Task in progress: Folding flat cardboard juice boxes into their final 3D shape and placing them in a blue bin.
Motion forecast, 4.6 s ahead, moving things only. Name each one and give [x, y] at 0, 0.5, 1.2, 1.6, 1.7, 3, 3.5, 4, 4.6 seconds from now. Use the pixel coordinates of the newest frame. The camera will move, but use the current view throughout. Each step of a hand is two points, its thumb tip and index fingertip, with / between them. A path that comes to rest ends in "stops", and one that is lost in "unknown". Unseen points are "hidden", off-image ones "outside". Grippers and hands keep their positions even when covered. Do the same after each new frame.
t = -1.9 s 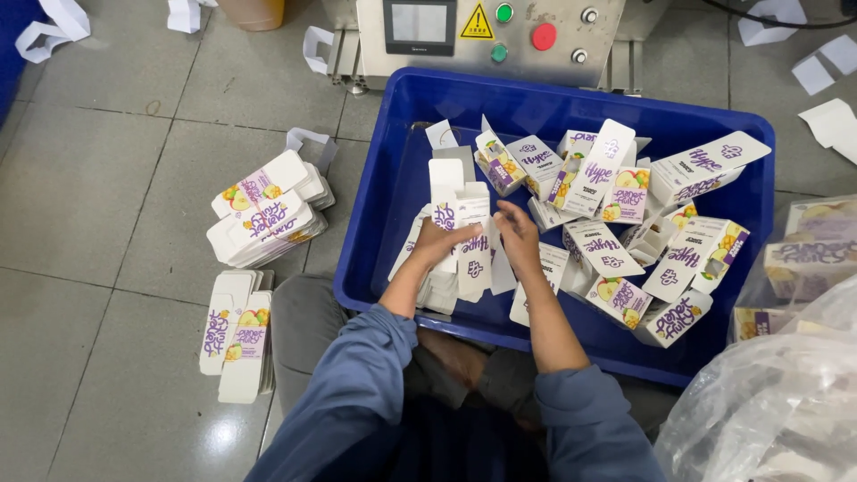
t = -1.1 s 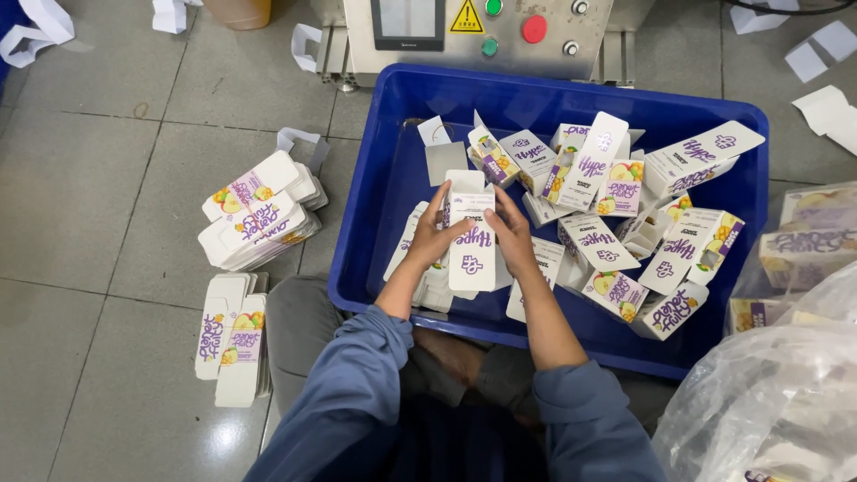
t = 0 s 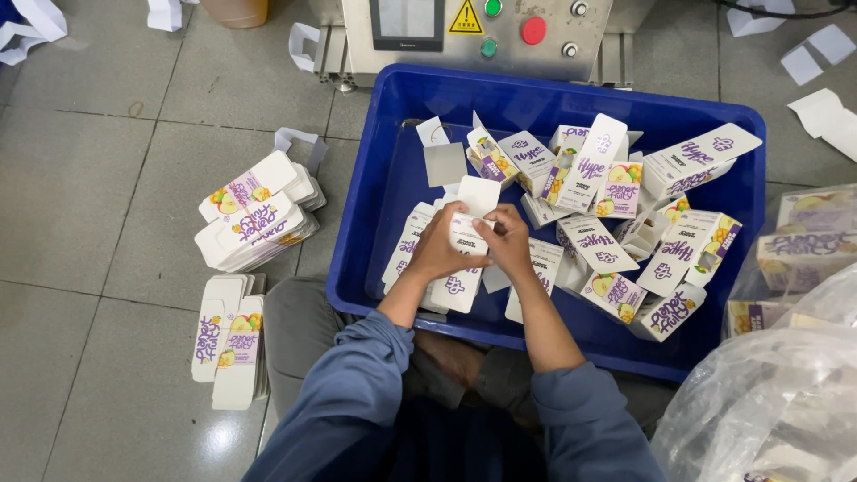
white and purple juice carton: [465, 244] [465, 236] [468, 231] [470, 233] [469, 233] [524, 142] stops
white and purple juice carton: hidden hidden hidden hidden hidden [443, 241] [451, 228] [457, 238] [458, 221]
left hand: [492, 260]/[467, 207] [482, 253]/[452, 201] [478, 256]/[457, 206] [478, 257]/[458, 209] [478, 257]/[456, 208] [448, 263]/[406, 224] [434, 223]/[428, 213] [434, 225]/[459, 225] [472, 217]/[456, 221]
right hand: [474, 221]/[482, 224] [472, 223]/[485, 213] [479, 218]/[477, 204] [481, 222]/[474, 207] [481, 222]/[472, 206] [515, 207]/[539, 185] [482, 229]/[488, 222] [478, 221]/[478, 220] [483, 211]/[479, 201]

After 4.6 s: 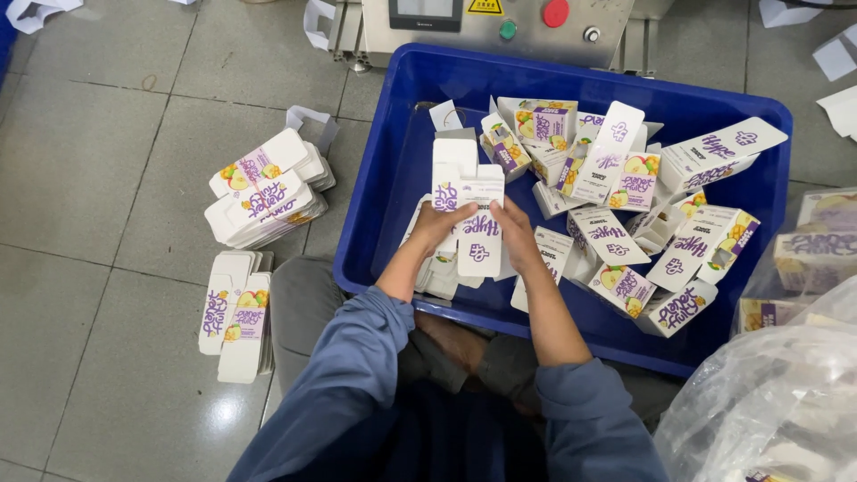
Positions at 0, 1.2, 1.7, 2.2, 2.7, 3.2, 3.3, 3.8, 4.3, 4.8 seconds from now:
white and purple juice carton: [467, 210] [476, 238] [478, 234] [481, 224] [483, 223] [477, 219] [475, 219] [472, 221] [476, 222] [479, 198]
left hand: [481, 206]/[465, 210] [475, 205]/[477, 205] [490, 229]/[463, 189] [487, 253]/[473, 195] [485, 253]/[475, 195] [484, 245]/[465, 192] [485, 243]/[462, 193] [486, 243]/[462, 198] [485, 247]/[466, 199] [439, 239]/[408, 215]
right hand: [493, 201]/[489, 190] [498, 198]/[489, 213] [503, 198]/[505, 192] [501, 199]/[498, 197] [498, 205]/[496, 194] [482, 211]/[500, 179] [479, 210]/[491, 190] [475, 216]/[483, 199] [479, 218]/[483, 202] [541, 183]/[551, 178]

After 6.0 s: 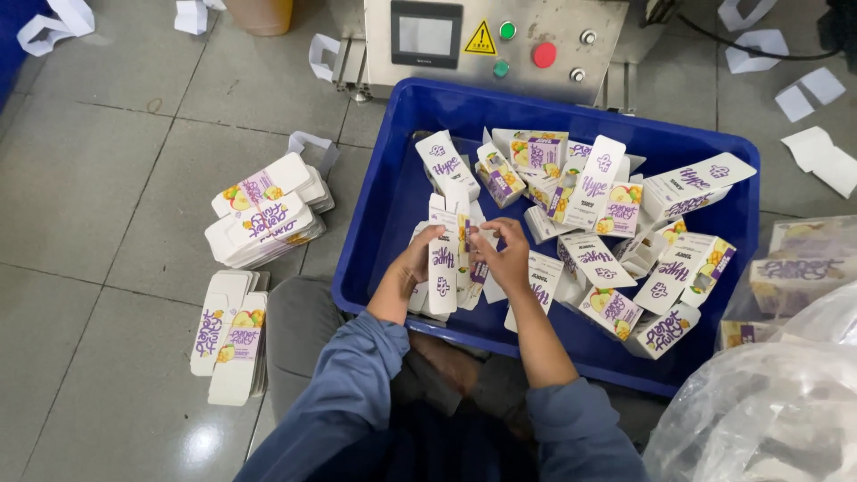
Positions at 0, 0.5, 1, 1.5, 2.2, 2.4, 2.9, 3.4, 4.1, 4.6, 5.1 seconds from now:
white and purple juice carton: [451, 250] [460, 241] [466, 248] [469, 261] [469, 262] [469, 260] [467, 266] [473, 245] [475, 244] [472, 241] [469, 240]
left hand: [439, 222]/[463, 234] [468, 231]/[456, 234] [463, 220]/[452, 198] [470, 227]/[471, 223] [468, 229]/[472, 226] [468, 230]/[473, 224] [471, 227]/[470, 217] [477, 272]/[465, 213] [479, 273]/[469, 213] [477, 271]/[462, 213] [480, 264]/[461, 216]
right hand: [471, 237]/[480, 228] [483, 228]/[487, 211] [481, 230]/[486, 203] [486, 225]/[479, 234] [482, 229]/[486, 242] [486, 226]/[500, 211] [486, 230]/[493, 223] [496, 220]/[495, 229] [496, 226]/[496, 214] [481, 236]/[482, 215] [475, 235]/[485, 217]

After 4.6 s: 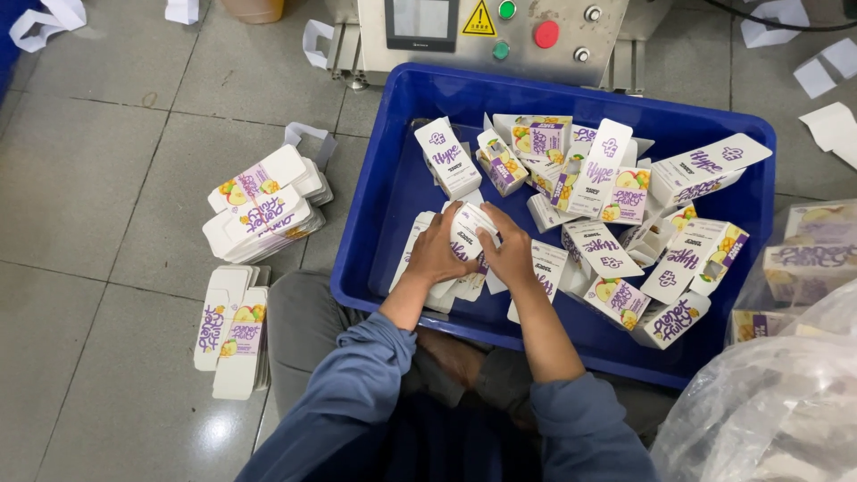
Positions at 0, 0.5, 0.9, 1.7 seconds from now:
white and purple juice carton: [470, 233] [468, 232] [466, 232] [464, 217]
left hand: [476, 263]/[460, 204] [479, 256]/[459, 208] [477, 257]/[460, 208] [472, 241]/[443, 192]

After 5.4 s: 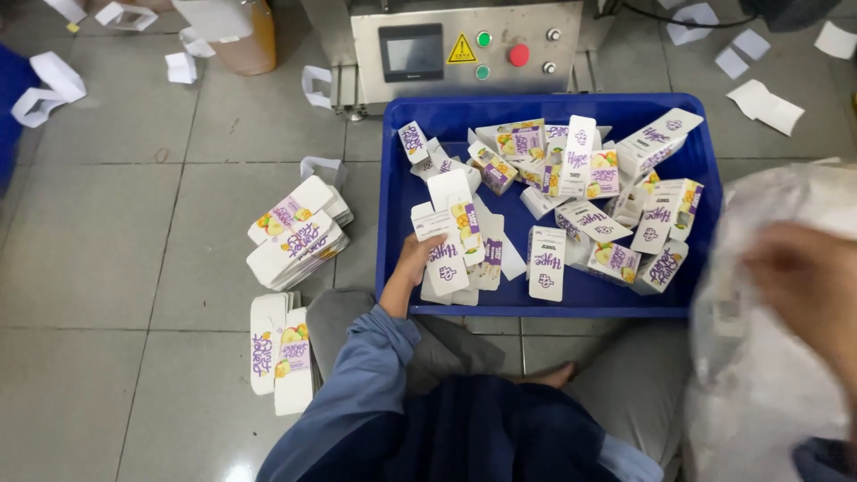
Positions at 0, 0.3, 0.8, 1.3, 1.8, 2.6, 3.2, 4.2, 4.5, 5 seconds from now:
white and purple juice carton: [450, 237] [452, 229] [473, 234] [478, 242] [485, 247] [493, 254] [507, 247] [525, 244] [529, 248] [537, 243]
large clear plastic bag of cartons: [774, 335] [739, 311] stops
left hand: [444, 237]/[441, 233] [451, 228]/[444, 229] [467, 245]/[473, 250] [480, 235]/[467, 247] [482, 234]/[465, 213] [483, 240]/[462, 226] [496, 288]/[480, 229] [499, 297]/[483, 229] [499, 307]/[490, 239] [496, 311]/[490, 242]
right hand: [724, 278]/[723, 259] [522, 233]/[522, 209] [473, 222]/[483, 224] [502, 226]/[496, 208] [497, 229]/[492, 214] [491, 234]/[490, 232] [500, 250]/[498, 243] [503, 266]/[499, 238] [502, 268]/[496, 240] [502, 272]/[496, 246]

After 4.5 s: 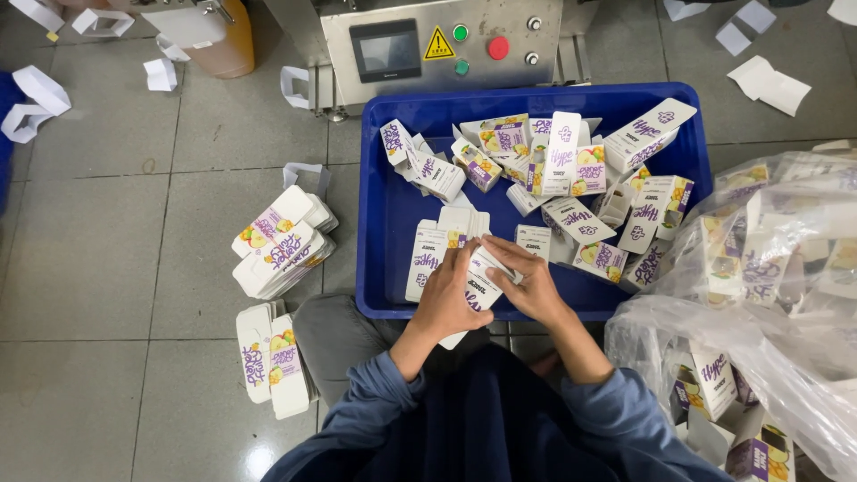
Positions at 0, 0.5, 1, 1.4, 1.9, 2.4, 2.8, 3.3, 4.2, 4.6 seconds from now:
white and purple juice carton: [479, 283] [485, 280] [470, 269] [458, 261] [468, 178] stops
white and purple juice carton: [439, 248] [439, 248] [439, 248] [439, 248] [442, 251] [442, 245] [441, 244] [434, 253] [445, 261] [449, 279]
left hand: [487, 309]/[476, 239] [483, 314]/[476, 242] [482, 303]/[458, 232] [440, 259]/[415, 235] [438, 265]/[419, 257] [439, 262]/[424, 264] [437, 249]/[430, 241] [447, 259]/[441, 236] [465, 258]/[428, 210] [469, 272]/[461, 243]
right hand: [489, 270]/[481, 241] [488, 274]/[482, 247] [489, 267]/[484, 250] [496, 249]/[499, 237] [454, 260]/[466, 251] [462, 255]/[470, 242] [467, 253]/[472, 233] [479, 253]/[479, 235] [481, 250]/[485, 219] [480, 259]/[479, 255]

